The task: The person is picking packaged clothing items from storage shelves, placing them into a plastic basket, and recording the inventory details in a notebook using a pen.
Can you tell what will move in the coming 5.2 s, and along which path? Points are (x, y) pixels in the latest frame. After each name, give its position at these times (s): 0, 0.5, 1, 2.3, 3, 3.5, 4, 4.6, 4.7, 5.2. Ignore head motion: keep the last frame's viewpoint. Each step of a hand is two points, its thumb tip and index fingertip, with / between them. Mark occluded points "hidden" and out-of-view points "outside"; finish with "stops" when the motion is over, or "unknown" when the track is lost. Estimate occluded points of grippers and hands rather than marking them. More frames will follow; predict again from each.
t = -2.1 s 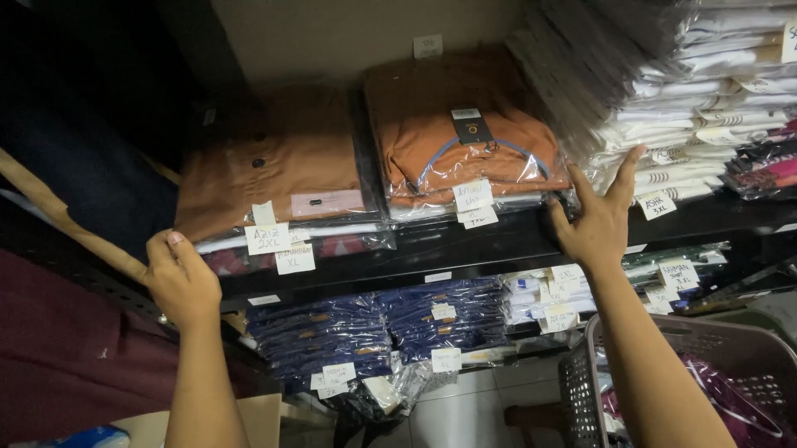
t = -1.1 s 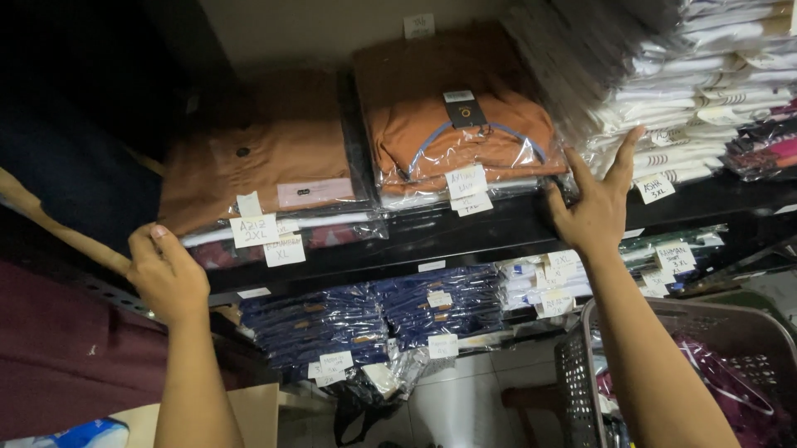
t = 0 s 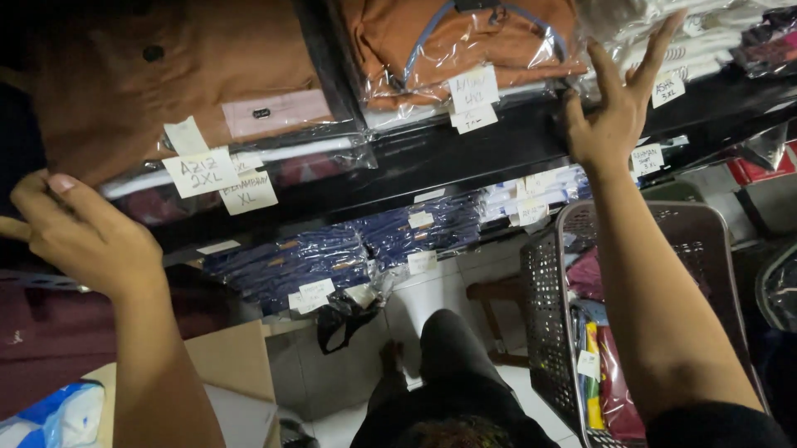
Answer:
maroon shirt in plastic bag: (588, 276) (588, 276) (588, 276) (588, 276) (607, 288) (578, 353) (594, 352) (432, 331) (406, 331) (352, 323)
right hand: (564, 87)/(574, 51) (565, 84)/(578, 42) (570, 81)/(574, 49) (568, 275)/(590, 252) (689, 314)/(688, 320) (692, 389)/(684, 399) (702, 357)/(692, 349) (493, 344)/(480, 326) (458, 347)/(449, 321) (412, 345)/(393, 317)

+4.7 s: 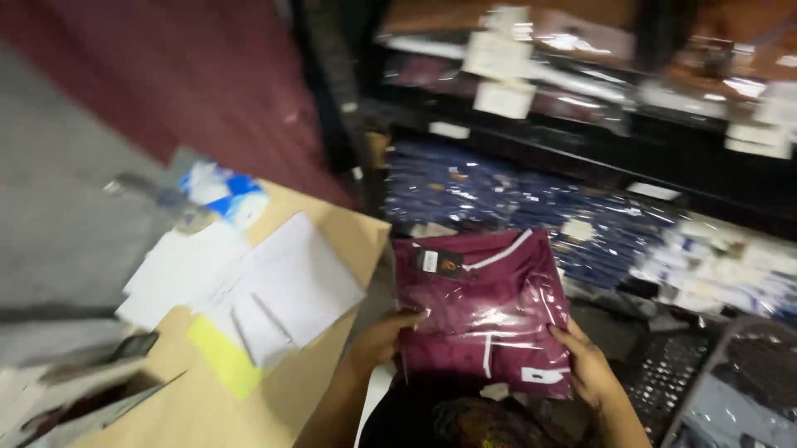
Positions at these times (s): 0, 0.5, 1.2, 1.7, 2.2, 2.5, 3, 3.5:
maroon shirt in plastic bag: (481, 314) (440, 276) (448, 13) (444, 6) outside outside stops
silver pen: (271, 319) (271, 319) (271, 319) (271, 319) (271, 319) (271, 319) (271, 319) (229, 336)
left hand: (428, 313)/(433, 306) (359, 303)/(355, 274) outside (399, 47)/outside outside (393, 76)/outside (293, 340)/(290, 330) (270, 375)/(260, 364)
right hand: (548, 329)/(545, 307) (518, 292)/(508, 264) outside (571, 53)/outside outside (532, 83)/(525, 0) (382, 267)/(374, 257) (243, 363)/(237, 345)

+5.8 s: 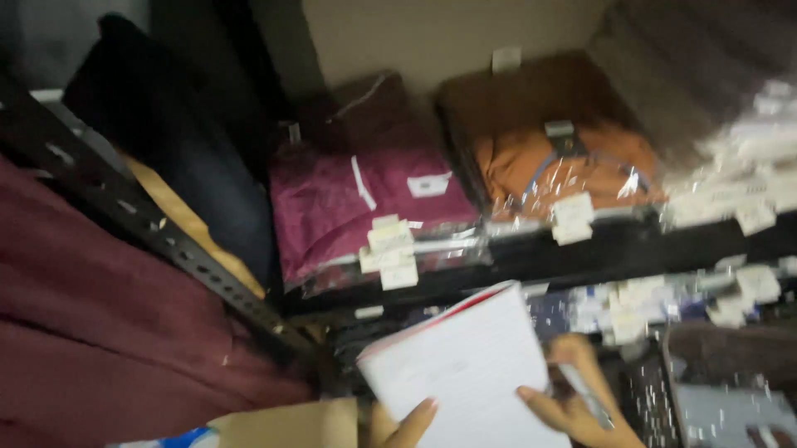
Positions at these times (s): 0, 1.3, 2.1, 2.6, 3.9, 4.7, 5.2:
lined notebook with red cover: (467, 380) (598, 205) (572, 221) (568, 222) (561, 221) (557, 219) (555, 221)
silver pen: (585, 395) (664, 166) (609, 154) (607, 157) (636, 185) (587, 231) (570, 248)
left hand: (447, 392)/(431, 375) (428, 276)/(411, 243) (421, 279)/(407, 256) (432, 289)/(424, 272) (513, 239)/(484, 225) (510, 240)/(490, 226) (507, 240)/(489, 231)
right hand: (524, 394)/(542, 360) (630, 149)/(669, 137) (580, 156)/(613, 147) (579, 160)/(609, 150) (651, 178)/(623, 170) (542, 233)/(542, 229) (528, 243)/(540, 250)

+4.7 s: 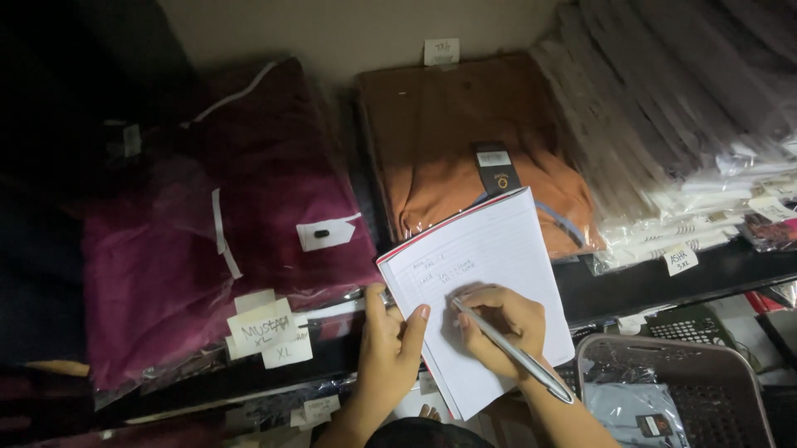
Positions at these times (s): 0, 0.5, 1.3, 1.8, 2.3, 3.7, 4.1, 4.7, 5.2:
lined notebook with red cover: (479, 299) (478, 298) (469, 297) (463, 299) (461, 297) (460, 290) stops
silver pen: (513, 351) (493, 362) (495, 356) (483, 358) stops
left hand: (423, 310)/(402, 285) (420, 308)/(401, 289) (417, 310)/(402, 287) (413, 308)/(419, 292) (412, 309)/(418, 291) (411, 303)/(417, 290) stops
right hand: (460, 314)/(461, 306) (443, 322)/(458, 329) (438, 324)/(445, 325) (428, 321)/(435, 326) (425, 316)/(437, 331) (428, 314)/(440, 329) (430, 320)/(443, 331) (429, 314)/(444, 329) (430, 312)/(443, 329)

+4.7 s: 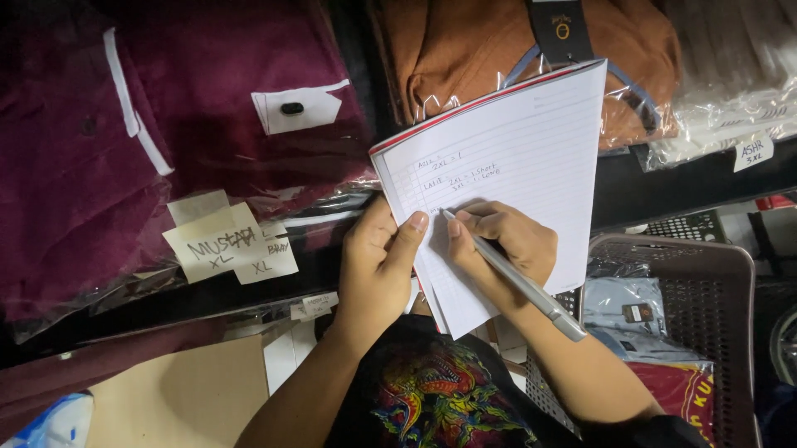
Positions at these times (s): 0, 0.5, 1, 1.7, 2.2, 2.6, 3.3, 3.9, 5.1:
silver pen: (513, 274) (513, 275) (513, 277) (531, 276) (540, 266) (529, 274) (517, 273) (525, 272) (528, 273)
right hand: (445, 222)/(464, 240) (447, 220)/(462, 240) (446, 220)/(466, 240) (463, 220)/(478, 240) (465, 215)/(481, 237) (461, 218)/(479, 241) (449, 217)/(473, 243) (458, 217)/(477, 241) (461, 214)/(478, 236)

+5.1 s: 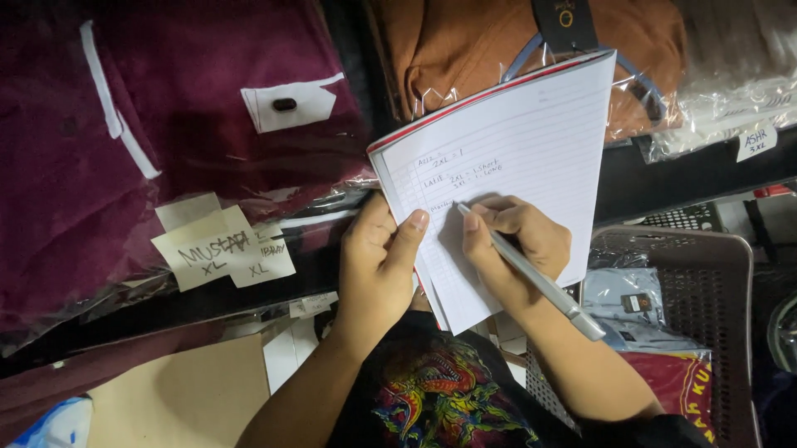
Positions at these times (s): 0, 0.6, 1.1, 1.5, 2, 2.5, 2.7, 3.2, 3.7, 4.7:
silver pen: (530, 271) (529, 270) (541, 276) (537, 269) (547, 275) (546, 277) (525, 288) (533, 275) stops
left hand: (422, 209)/(424, 184) (422, 212)/(424, 181) (424, 207)/(423, 180) (426, 207)/(422, 177) (427, 206)/(426, 180) (450, 224)/(429, 190) (450, 225)/(424, 186) (444, 221)/(419, 182) (442, 220)/(421, 183) (448, 219)/(427, 180)
right hand: (462, 212)/(478, 233) (465, 212)/(482, 233) (487, 210)/(499, 236) (477, 210)/(489, 230) (492, 210)/(500, 230) (476, 227)/(485, 222) (466, 230)/(478, 223) (466, 224)/(478, 232) (461, 229)/(475, 239) (468, 226)/(482, 239)

